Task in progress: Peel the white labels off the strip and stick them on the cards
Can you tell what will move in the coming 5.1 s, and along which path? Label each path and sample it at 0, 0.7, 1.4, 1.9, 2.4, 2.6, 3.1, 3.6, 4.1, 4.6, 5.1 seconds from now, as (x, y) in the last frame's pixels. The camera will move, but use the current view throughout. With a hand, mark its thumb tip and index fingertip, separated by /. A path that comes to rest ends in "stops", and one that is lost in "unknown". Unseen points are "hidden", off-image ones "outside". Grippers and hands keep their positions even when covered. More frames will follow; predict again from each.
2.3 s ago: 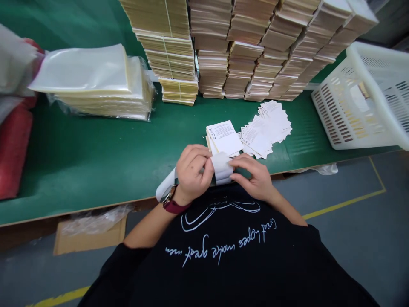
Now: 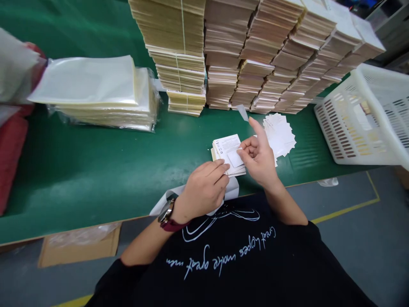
white label backing strip: (230, 188) (230, 188) (231, 189) (233, 189) (232, 190) (232, 190) (232, 189) (232, 190) (234, 191) (237, 190) (240, 192)
white label: (242, 112) (242, 110) (270, 112) (260, 145) (237, 159) (236, 159) (235, 162) (241, 160) (252, 158) hidden hidden
white label: (235, 158) (233, 162) (245, 159) hidden hidden hidden hidden hidden hidden hidden hidden
white printed card: (229, 153) (229, 153) (241, 151) (260, 159) hidden hidden hidden hidden hidden hidden hidden
white printed card: hidden hidden hidden (232, 153) (232, 153) (232, 153) (232, 153) (238, 153) (250, 151) (270, 156) (270, 156)
left hand: (223, 183)/(228, 182) (224, 185)/(228, 182) (223, 185)/(227, 184) (225, 185)/(226, 184) (224, 185)/(226, 184) (224, 185)/(227, 183) (224, 185)/(227, 183) (224, 186)/(228, 184) (228, 183)/(228, 183) (228, 181)/(224, 185) (232, 187)/(238, 186)
right hand: (239, 151)/(250, 120) (234, 152)/(245, 123) (254, 150)/(272, 122) (269, 150)/(267, 145) (242, 153)/(241, 154) (242, 153)/(241, 155) (237, 151)/(242, 134) (241, 150)/(250, 154) (259, 146)/(254, 148) (256, 176)/(258, 155) (247, 185)/(245, 180)

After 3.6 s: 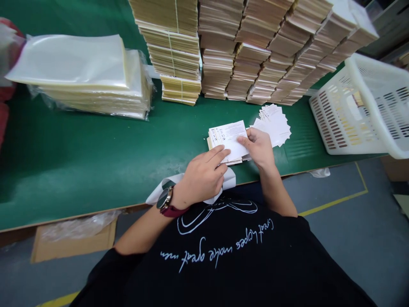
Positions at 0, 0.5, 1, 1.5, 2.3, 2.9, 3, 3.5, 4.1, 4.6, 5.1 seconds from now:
white label: (236, 148) (247, 145) hidden hidden hidden hidden hidden hidden hidden hidden hidden
white label: hidden hidden hidden (238, 174) (237, 165) (237, 146) (237, 146) (235, 149) hidden hidden hidden
white label: hidden hidden hidden hidden hidden hidden hidden hidden hidden (235, 164) (235, 145)
white printed card: (233, 141) (246, 138) (264, 142) (264, 142) hidden hidden hidden hidden hidden hidden hidden
left hand: (220, 173)/(224, 172) (223, 171)/(223, 171) (223, 167)/(220, 171) (227, 173)/(233, 172) (226, 167)/(226, 168) (226, 168)/(228, 172) (226, 168)/(227, 172) (228, 169)/(230, 168) (221, 165)/(218, 169) (224, 169)/(228, 167) (225, 170)/(226, 172)
right hand: (236, 138)/(245, 143) (254, 133)/(249, 137) (251, 163)/(253, 141) (242, 171)/(240, 165) (252, 163)/(250, 165) (242, 138)/(243, 144) (243, 138)/(243, 144) (238, 139)/(249, 122) (255, 156)/(258, 135) (247, 167)/(245, 169) (240, 137)/(241, 139)

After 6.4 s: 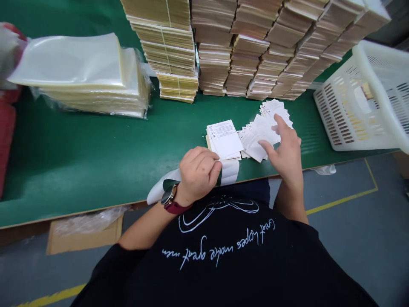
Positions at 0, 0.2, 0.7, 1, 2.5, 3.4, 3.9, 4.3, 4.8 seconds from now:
white label: hidden (228, 168) (239, 166) (242, 141) (234, 144) hidden hidden hidden hidden
white label: hidden hidden hidden hidden hidden (232, 174) (251, 138) (228, 144) (228, 147)
white printed card: (226, 138) (226, 138) (226, 138) (226, 138) (230, 136) (256, 141) hidden hidden hidden
left hand: (217, 162)/(216, 166) (217, 159)/(212, 169) (222, 167)/(224, 168) (223, 171)/(224, 172) (224, 168)/(225, 167) (220, 173)/(232, 170) (222, 172)/(222, 172) (223, 169)/(223, 168) (224, 170)/(223, 167)
right hand: (257, 143)/(269, 119) (238, 170)/(234, 161) (253, 165)/(250, 169) (249, 133)/(252, 134) (241, 129)/(239, 137) (239, 173)/(235, 168) (260, 134)/(258, 134) (233, 136)/(233, 139) (227, 139)/(236, 137)

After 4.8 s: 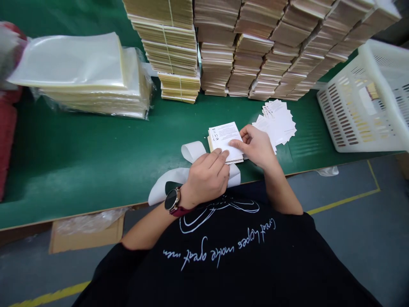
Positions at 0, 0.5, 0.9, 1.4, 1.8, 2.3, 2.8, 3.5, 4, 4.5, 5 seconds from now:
white label: hidden hidden hidden (236, 169) (245, 141) (232, 144) (236, 146) hidden hidden hidden hidden
white label: hidden hidden hidden hidden hidden hidden hidden (233, 173) (240, 173) (234, 144) (233, 147)
white printed card: (226, 140) (233, 137) (259, 141) (259, 141) hidden hidden hidden hidden hidden hidden hidden
white printed card: hidden hidden (229, 139) (229, 139) (229, 139) (229, 139) (231, 137) (268, 140) (268, 140) hidden hidden
left hand: (227, 171)/(226, 169) (227, 170)/(227, 168) (225, 169)/(221, 174) (227, 174)/(233, 172) (228, 172)/(229, 172) (228, 171)/(229, 170) (229, 171)/(229, 168) (224, 169)/(220, 175) (225, 177)/(226, 178) (227, 173)/(227, 172) (228, 171)/(229, 171)
right hand: (230, 141)/(239, 138) (244, 132)/(243, 139) (264, 150)/(269, 133) (248, 173)/(244, 175) (253, 132)/(253, 134) (236, 135)/(236, 139) (237, 136)/(246, 139) (244, 177)/(239, 169) (256, 173)/(252, 177) (238, 136)/(239, 138) (234, 135)/(242, 128)

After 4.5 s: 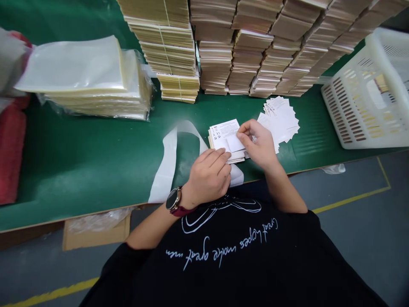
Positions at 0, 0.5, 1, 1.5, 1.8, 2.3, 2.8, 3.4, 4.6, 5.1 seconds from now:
white label backing strip: (236, 175) (236, 175) (234, 175) (235, 168) (232, 177) (221, 194) (230, 177) (231, 178) (232, 182) (230, 176)
white label: hidden hidden hidden (237, 162) (233, 175) (269, 142) (231, 146) (232, 147) hidden hidden
white label: hidden hidden hidden hidden hidden hidden hidden hidden (233, 173) (232, 147)
white printed card: (227, 136) (227, 136) (263, 137) (264, 138) hidden hidden hidden hidden hidden hidden
white printed card: hidden hidden (227, 142) (227, 142) (227, 142) (227, 142) (227, 142) (228, 141) (263, 143) hidden
left hand: (228, 173)/(228, 172) (229, 171)/(230, 170) (222, 168)/(221, 173) (224, 173)/(232, 166) (222, 176)/(233, 173) (223, 180)/(229, 190) (220, 172)/(226, 170) (223, 175)/(227, 174) (221, 174)/(227, 173) (220, 172)/(227, 170)
right hand: (239, 135)/(240, 137) (234, 135)/(243, 127) (261, 143)/(268, 124) (240, 172)/(238, 167) (238, 173)/(235, 167) (275, 138)/(277, 137) (234, 139)/(237, 140) (232, 143)/(242, 138) (249, 176)/(246, 181) (237, 139)/(237, 142)

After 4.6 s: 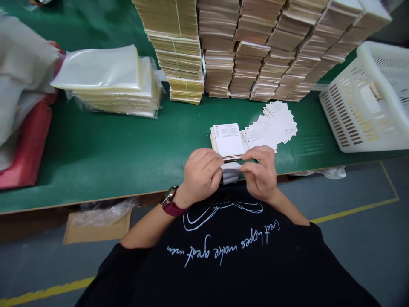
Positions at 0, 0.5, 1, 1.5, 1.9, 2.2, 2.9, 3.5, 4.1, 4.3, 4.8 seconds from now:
white label: (231, 165) (232, 143) (232, 146) (239, 145) (243, 143) (242, 145) hidden hidden hidden hidden hidden
white label: hidden hidden hidden hidden hidden hidden (236, 172) (251, 138) (238, 145) (237, 145) (260, 144)
white printed card: (229, 140) (229, 140) (229, 140) (235, 136) (241, 136) (241, 137) (265, 139) hidden hidden hidden hidden
white printed card: hidden hidden hidden hidden hidden hidden (237, 137) (237, 137) (237, 137) (237, 137) (259, 137)
left hand: (220, 166)/(225, 166) (219, 166)/(226, 164) (222, 168)/(228, 166) (224, 168)/(227, 169) (225, 168)/(227, 169) (225, 168)/(227, 169) (225, 168)/(229, 161) (228, 163)/(230, 165) (230, 164)/(231, 165) (229, 163)/(230, 164) (224, 159)/(225, 164)
right hand: (245, 167)/(242, 172) (236, 136)/(237, 139) (232, 140)/(241, 134) (240, 135)/(243, 137) (248, 133)/(249, 134) (247, 134)/(241, 126) (243, 173)/(241, 172) (259, 131)/(259, 132) (242, 137)/(243, 139) (245, 135)/(247, 127) (261, 139)/(266, 128)

